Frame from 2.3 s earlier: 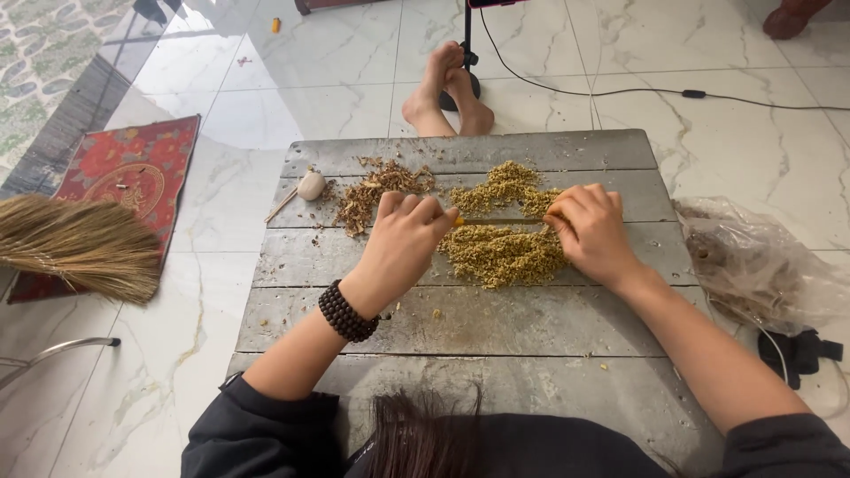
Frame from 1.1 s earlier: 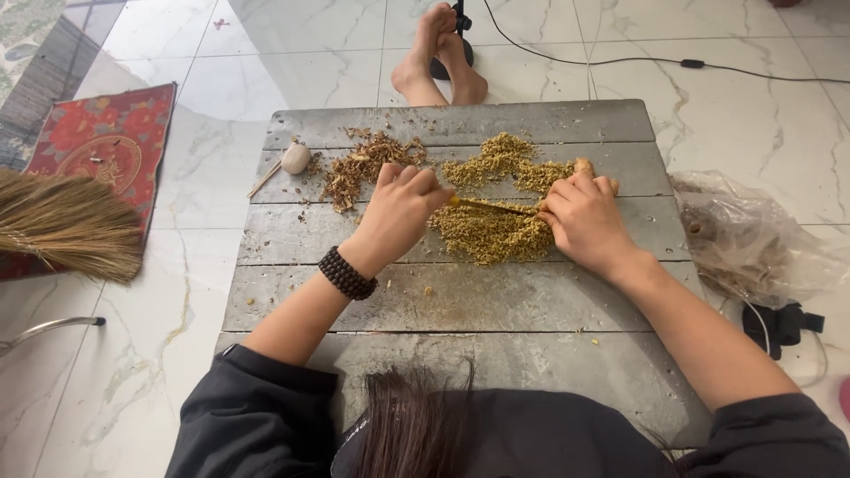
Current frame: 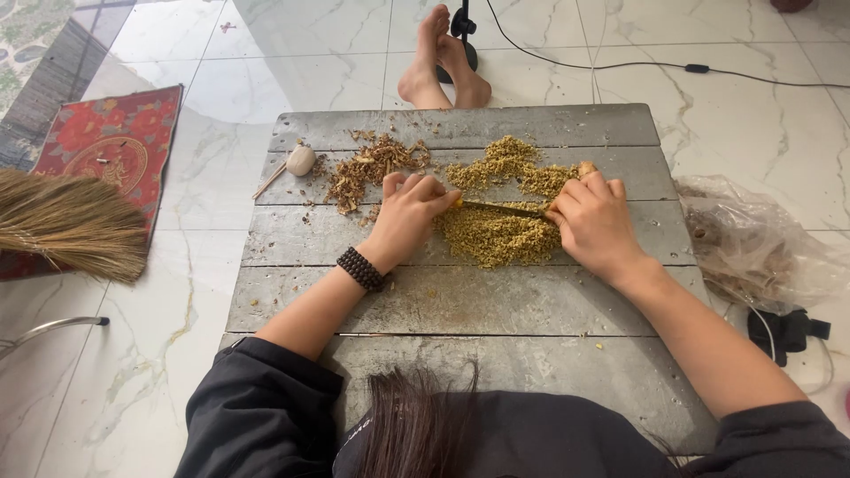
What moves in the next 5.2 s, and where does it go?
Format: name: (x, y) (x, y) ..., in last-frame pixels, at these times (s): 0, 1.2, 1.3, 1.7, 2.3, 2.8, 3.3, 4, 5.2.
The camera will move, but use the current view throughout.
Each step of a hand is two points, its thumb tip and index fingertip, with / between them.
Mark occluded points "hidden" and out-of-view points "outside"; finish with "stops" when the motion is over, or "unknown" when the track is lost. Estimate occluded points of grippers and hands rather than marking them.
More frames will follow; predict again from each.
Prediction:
knife with yellow handle: (485, 206) (485, 205) (485, 204) (485, 205) (476, 200) (478, 198) (474, 202) (473, 207) (464, 207)
left hand: (437, 201)/(457, 196) (439, 207)/(461, 200) (439, 207)/(461, 201) (441, 207)/(461, 200) (426, 199)/(446, 190) (424, 194)/(448, 189) (418, 203)/(442, 198) (422, 211)/(441, 204) (420, 211)/(436, 202)
right hand: (540, 211)/(555, 213) (548, 205)/(557, 206) (548, 205)/(557, 207) (549, 205)/(559, 205) (546, 199)/(552, 198) (554, 195)/(549, 186) (553, 200)/(551, 195) (561, 190)/(556, 187) (616, 167)/(620, 167)

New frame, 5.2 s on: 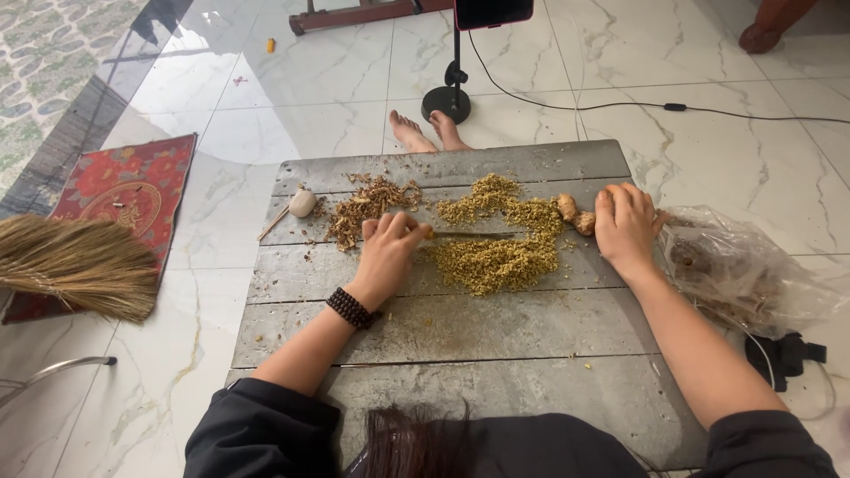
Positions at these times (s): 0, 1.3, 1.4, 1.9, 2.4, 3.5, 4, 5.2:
knife with yellow handle: (456, 234) (458, 229) (458, 228) (458, 226) (454, 236) (478, 243) (489, 244) (488, 232)
left hand: (414, 238)/(429, 230) (412, 233)/(429, 226) (411, 234)/(429, 225) (418, 234)/(429, 222) (414, 244)/(430, 232) (437, 244)/(454, 239) (433, 236)/(460, 232) (439, 215)/(460, 213)
right hand: (600, 192)/(604, 192) (599, 194)/(604, 195) (597, 196)/(604, 196) (595, 195)/(607, 196) (578, 216)/(597, 196) (538, 239)/(547, 237) (544, 251)/(562, 248) (541, 252)/(556, 253)

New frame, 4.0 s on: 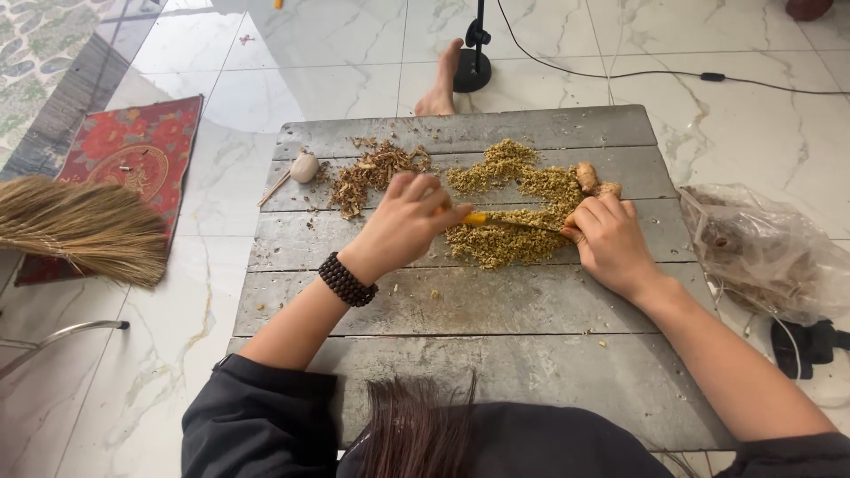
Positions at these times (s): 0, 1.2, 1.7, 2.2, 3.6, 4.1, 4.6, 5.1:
knife with yellow handle: (499, 222) (499, 210) (500, 213) (505, 205) (488, 210) (489, 213) (498, 207) (501, 210)
left hand: (442, 211)/(470, 207) (448, 190)/(470, 188) (451, 194)/(468, 197) (456, 190)/(473, 186) (439, 199)/(458, 198) (446, 204)/(462, 200) (448, 193)/(468, 190) (459, 197)/(468, 186)

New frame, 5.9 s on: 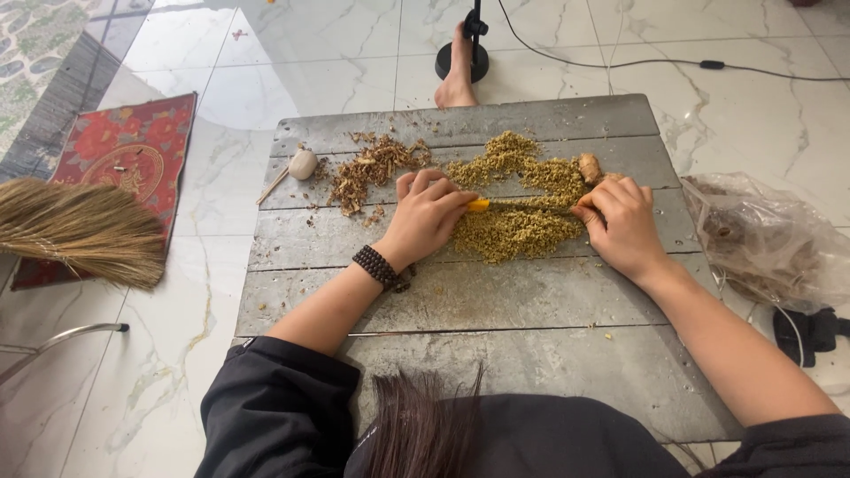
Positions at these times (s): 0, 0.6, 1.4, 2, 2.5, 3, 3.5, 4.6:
knife with yellow handle: (503, 204) (504, 211) (506, 209) (506, 208) (504, 216) (499, 233) (504, 224) (498, 228)
left hand: (469, 204)/(474, 196) (468, 205)/(478, 201) (461, 203)/(482, 199) (463, 198)/(479, 195) (450, 226)/(471, 215) (456, 240)/(469, 234) (469, 223)/(477, 217) (458, 231)/(468, 229)

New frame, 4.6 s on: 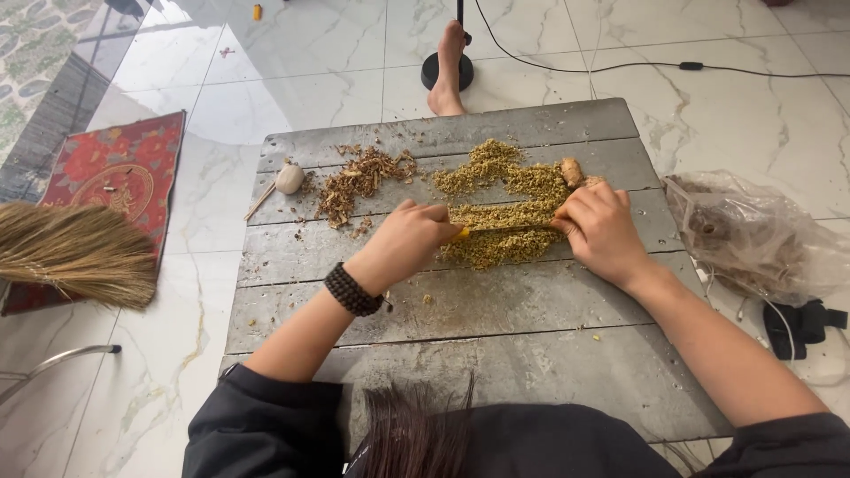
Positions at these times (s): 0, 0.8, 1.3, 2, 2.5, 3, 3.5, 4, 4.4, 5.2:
left hand: (445, 236)/(456, 234) (445, 223)/(459, 219) (446, 225)/(459, 214) (447, 227)/(461, 217) (446, 227)/(460, 215) (445, 227)/(460, 217) (447, 229)/(460, 217) (447, 228)/(460, 219) (450, 225)/(456, 215) (448, 223)/(449, 216)
right hand: (550, 221)/(559, 219) (551, 224)/(561, 222) (575, 200)/(580, 201) (583, 203)/(588, 178) stops

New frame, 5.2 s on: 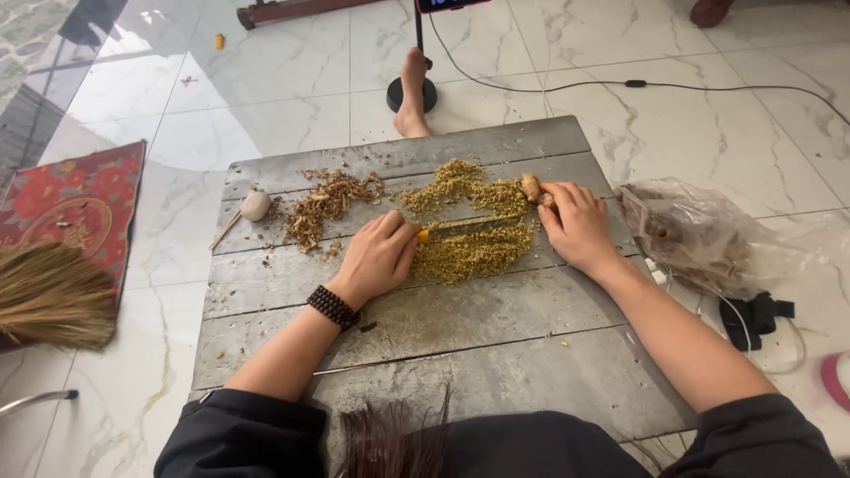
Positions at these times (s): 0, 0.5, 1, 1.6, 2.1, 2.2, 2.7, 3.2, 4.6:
left hand: (415, 238)/(417, 231) (415, 234)/(418, 227) (415, 233)/(420, 227) (414, 232)/(422, 225) (417, 234)/(422, 212) (416, 235)/(422, 210) (416, 234)/(422, 210) (419, 236)/(423, 212) (420, 234)/(419, 231)
right hand: (539, 210)/(541, 188) (540, 211)/(538, 185) (538, 210)/(537, 185) (539, 208)/(537, 185) (538, 212)/(538, 186) (538, 211)/(538, 186) (539, 212)/(539, 186) (539, 211)/(538, 187) (511, 235)/(512, 231)

